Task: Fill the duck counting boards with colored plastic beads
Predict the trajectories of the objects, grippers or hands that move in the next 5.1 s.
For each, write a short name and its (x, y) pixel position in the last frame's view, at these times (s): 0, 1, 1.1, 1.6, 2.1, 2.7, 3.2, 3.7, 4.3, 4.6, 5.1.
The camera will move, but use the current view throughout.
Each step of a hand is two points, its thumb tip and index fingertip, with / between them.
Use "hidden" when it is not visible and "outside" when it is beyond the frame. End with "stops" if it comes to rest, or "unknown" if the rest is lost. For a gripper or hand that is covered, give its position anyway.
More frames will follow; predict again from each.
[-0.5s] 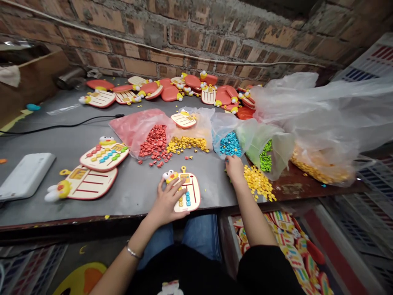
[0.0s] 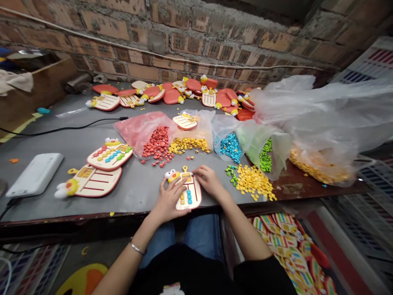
blue plastic bead: (192, 174) (189, 188) stops
green plastic bead: hidden hidden (240, 180) (213, 174) (193, 174) (196, 191) stops
green plastic bead: hidden hidden hidden hidden hidden (230, 172) (211, 172) (193, 178) (193, 180) (193, 176) (191, 175)
right hand: (196, 174)/(192, 175) (242, 181)/(239, 178) (240, 181)/(238, 178) (215, 176)/(212, 173) (195, 177)/(191, 176) (226, 177)/(224, 173) (214, 174)/(211, 173) (196, 174)/(192, 174) (195, 179)/(192, 178) (194, 175)/(191, 178) (193, 174)/(191, 174)

